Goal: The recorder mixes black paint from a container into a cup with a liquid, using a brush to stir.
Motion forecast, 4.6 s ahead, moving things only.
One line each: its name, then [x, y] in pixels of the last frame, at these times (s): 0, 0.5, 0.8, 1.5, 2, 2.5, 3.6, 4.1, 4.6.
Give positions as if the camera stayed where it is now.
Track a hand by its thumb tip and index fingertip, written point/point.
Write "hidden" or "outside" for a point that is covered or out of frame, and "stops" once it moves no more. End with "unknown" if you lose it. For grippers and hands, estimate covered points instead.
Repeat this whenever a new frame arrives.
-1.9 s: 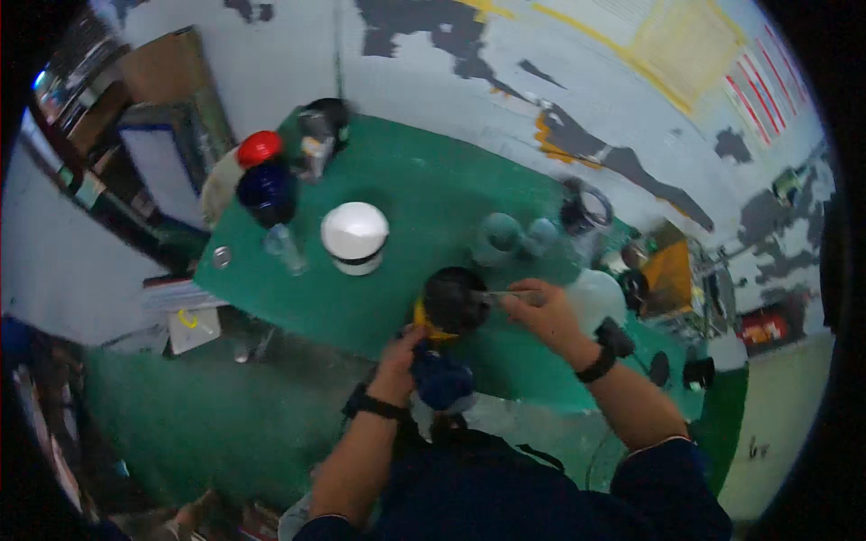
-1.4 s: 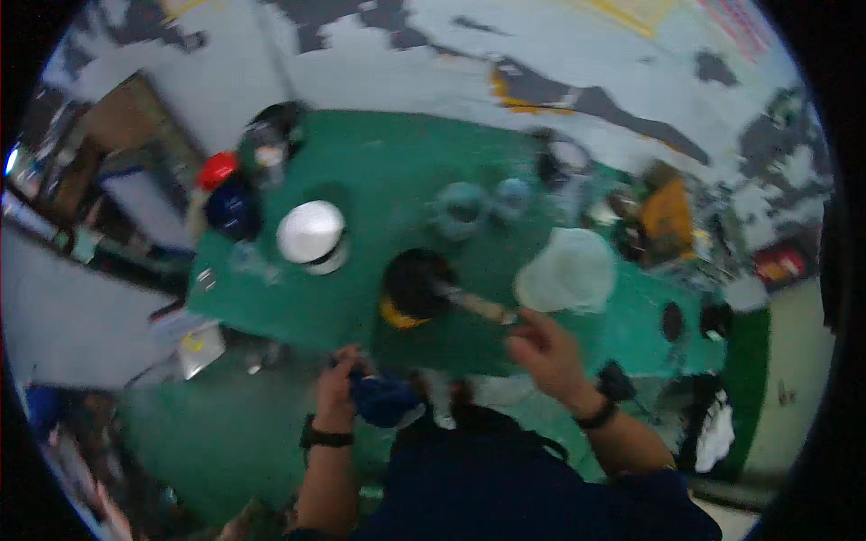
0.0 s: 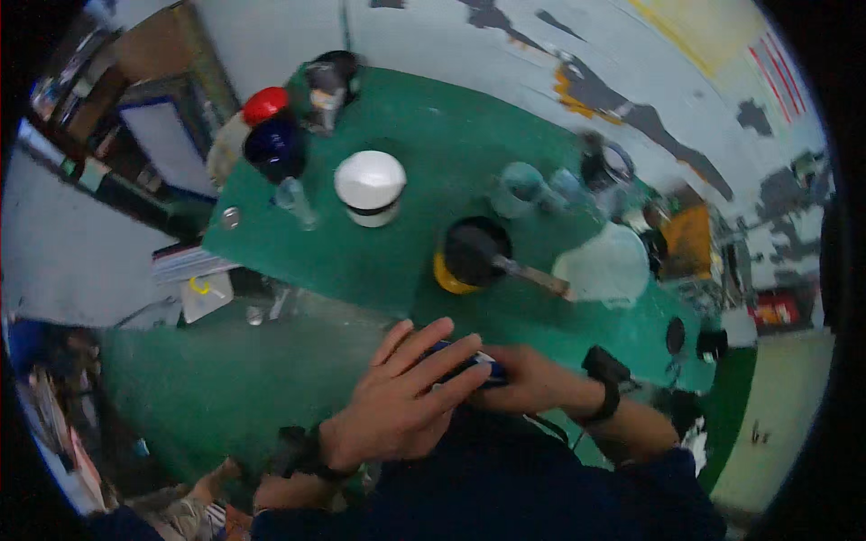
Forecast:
large translucent plastic pitcher: [604, 266] [604, 266] [604, 266] [614, 268] [607, 266] [619, 279] [707, 380] [700, 366] [695, 354]
small clear conical measuring cup: [295, 202] [295, 202] [295, 202] [295, 202] [294, 199] [298, 227] [615, 366] [608, 355] [605, 350]
dark blue cloth: [467, 365] [628, 472] hidden hidden hidden hidden hidden hidden hidden
left hand: [453, 398]/[483, 356] [596, 474]/[617, 467] [604, 525]/[620, 518] [385, 289]/[387, 279] [313, 209]/[288, 197] [303, 243]/[279, 222] [578, 373]/[597, 344] [573, 363]/[592, 336] [566, 358]/[586, 327]
right hand: [475, 403]/[463, 359] [673, 397]/[672, 343] [767, 305]/[758, 283] [616, 309]/[623, 297] [625, 305]/[618, 302] [641, 315]/[632, 319] [712, 398]/[706, 402] [699, 391]/[704, 401] [688, 385]/[702, 395]

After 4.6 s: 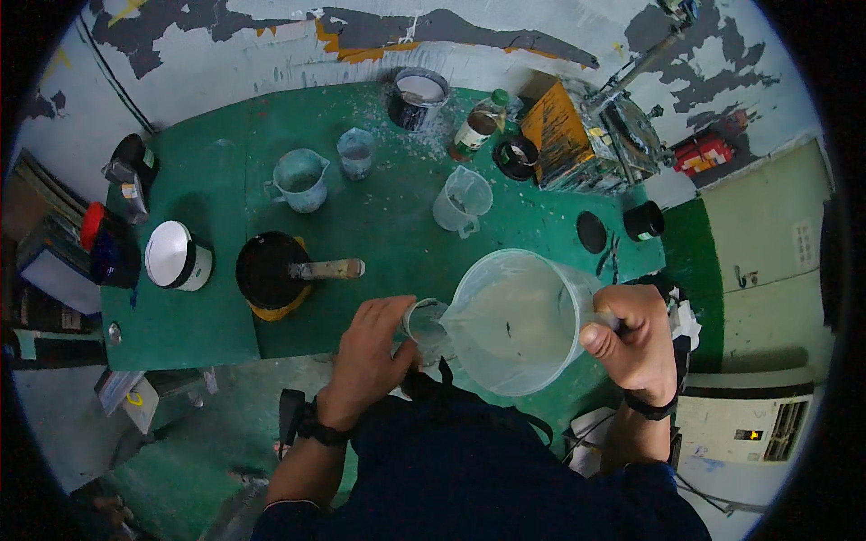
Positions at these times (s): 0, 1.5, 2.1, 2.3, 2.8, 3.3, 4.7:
large translucent plastic pitcher: [516, 322] [539, 282] [402, 208] [390, 200] stops
small clear conical measuring cup: [430, 327] [392, 335] [240, 378] [188, 350] [195, 302] [220, 286] [383, 184]
left hand: [410, 342]/[412, 301] [398, 350]/[389, 310] [273, 383]/[241, 344] [225, 371]/[196, 330] [203, 333]/[186, 289] [213, 311]/[211, 266] [322, 189]/[356, 155]
right hand: [570, 338]/[613, 331] [611, 290]/[607, 304] [466, 225]/[466, 245] [446, 219]/[449, 241] [433, 230]/[431, 247] [429, 229]/[428, 247] [443, 269]/[447, 258]

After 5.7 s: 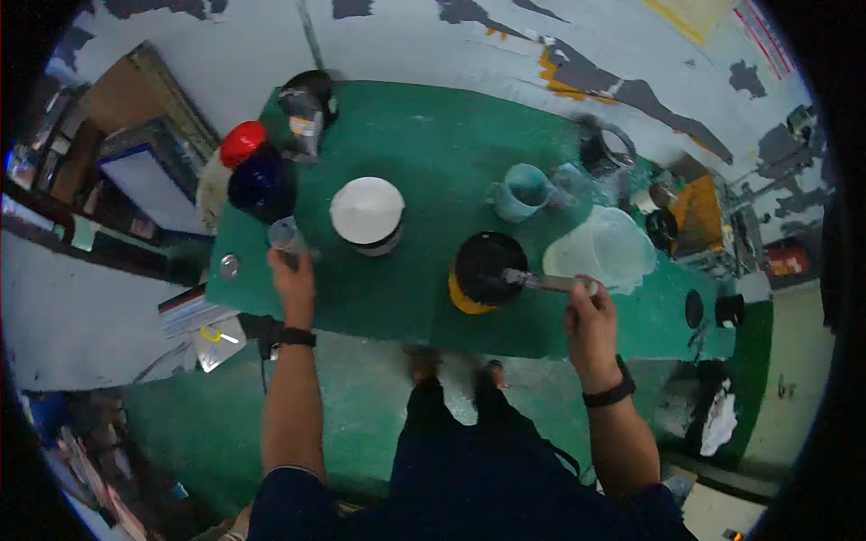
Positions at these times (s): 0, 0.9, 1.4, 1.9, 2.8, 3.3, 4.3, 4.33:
wooden-handled stirring brush: [544, 281] [534, 262] [552, 272] [548, 271] [546, 281] [551, 268] [544, 283] [544, 283]
left hand: [307, 253]/[286, 240] [455, 310]/[464, 302] [460, 301]/[465, 295] [446, 290]/[451, 283] stops
right hand: [578, 288]/[576, 281] [529, 267]/[536, 253] [550, 270]/[552, 268] [549, 278]/[547, 265] [545, 288]/[548, 273] [557, 269]/[555, 263] [551, 279]/[549, 275] [550, 277]/[548, 274]

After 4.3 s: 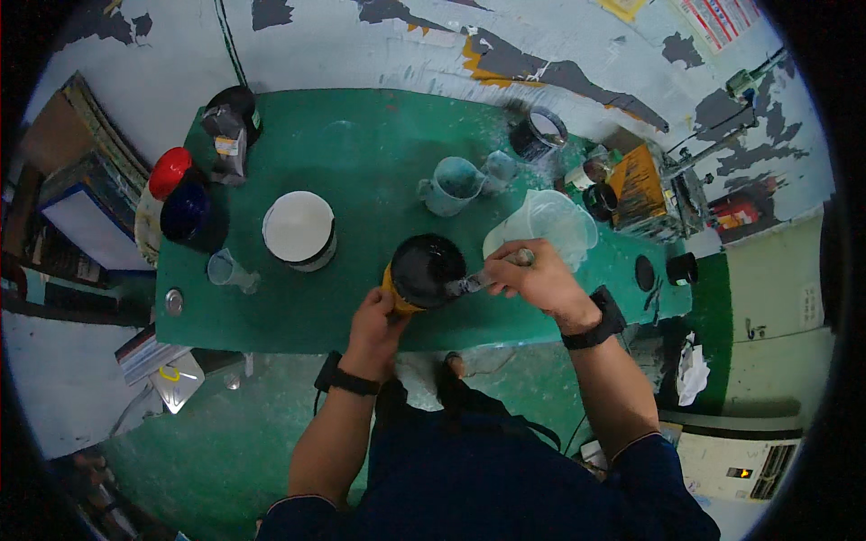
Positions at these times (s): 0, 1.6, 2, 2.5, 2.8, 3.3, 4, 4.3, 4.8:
wooden-handled stirring brush: [487, 275] [482, 253] [482, 272] [491, 259] [493, 260] [491, 267] [488, 272] [486, 248] [477, 263]
right hand: [492, 267]/[490, 265] [485, 262]/[484, 249] [485, 266]/[485, 263] [489, 264]/[490, 254] [498, 249]/[496, 248] [493, 257]/[493, 255] [488, 267]/[491, 264] [492, 254]/[491, 244] [482, 251]/[482, 254]

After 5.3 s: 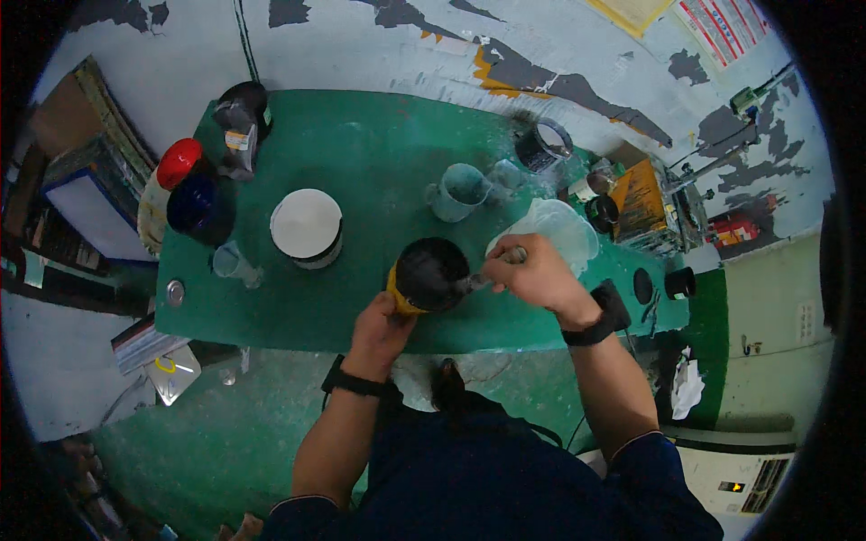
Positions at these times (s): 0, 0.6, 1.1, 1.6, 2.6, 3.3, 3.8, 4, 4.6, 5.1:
wooden-handled stirring brush: [489, 275] [493, 266] [486, 257] [479, 251] [487, 261] [488, 261] [480, 243] [490, 254] [484, 251] [486, 243]
right hand: [486, 270]/[489, 266] [489, 270]/[489, 262] [485, 266]/[483, 253] [479, 256]/[480, 247] [485, 266]/[483, 256] [481, 265]/[486, 253] [480, 249]/[480, 240] [488, 263]/[487, 251] [484, 258]/[482, 245] [488, 246]/[488, 242]

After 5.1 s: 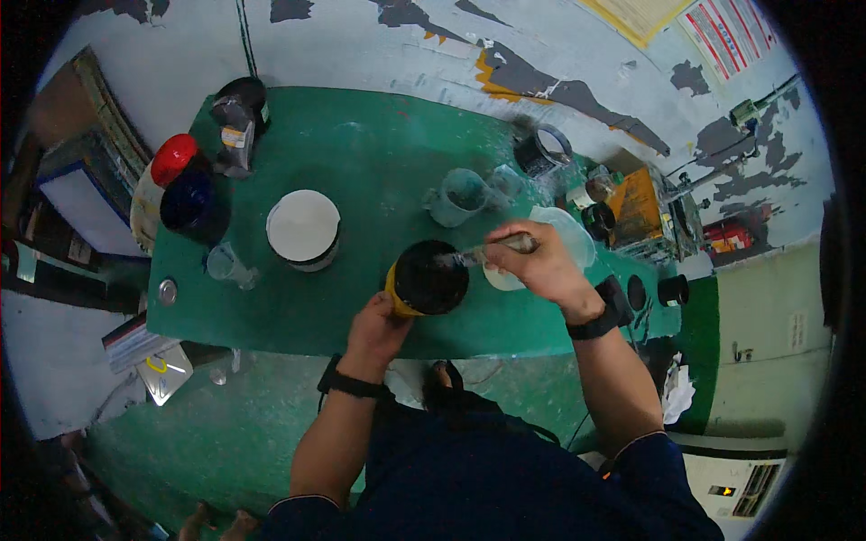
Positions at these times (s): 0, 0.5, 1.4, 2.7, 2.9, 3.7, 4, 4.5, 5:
wooden-handled stirring brush: [486, 252] [476, 276] [484, 255] [482, 251] [490, 269] [483, 277] [490, 261] [504, 270] [494, 282]
right hand: [488, 255]/[487, 250] [478, 269]/[480, 269] [484, 266]/[483, 254] [485, 263]/[485, 252] [491, 273]/[493, 265] [488, 272]/[488, 269] [495, 268]/[494, 258] [526, 260]/[521, 258] [502, 276]/[500, 271]

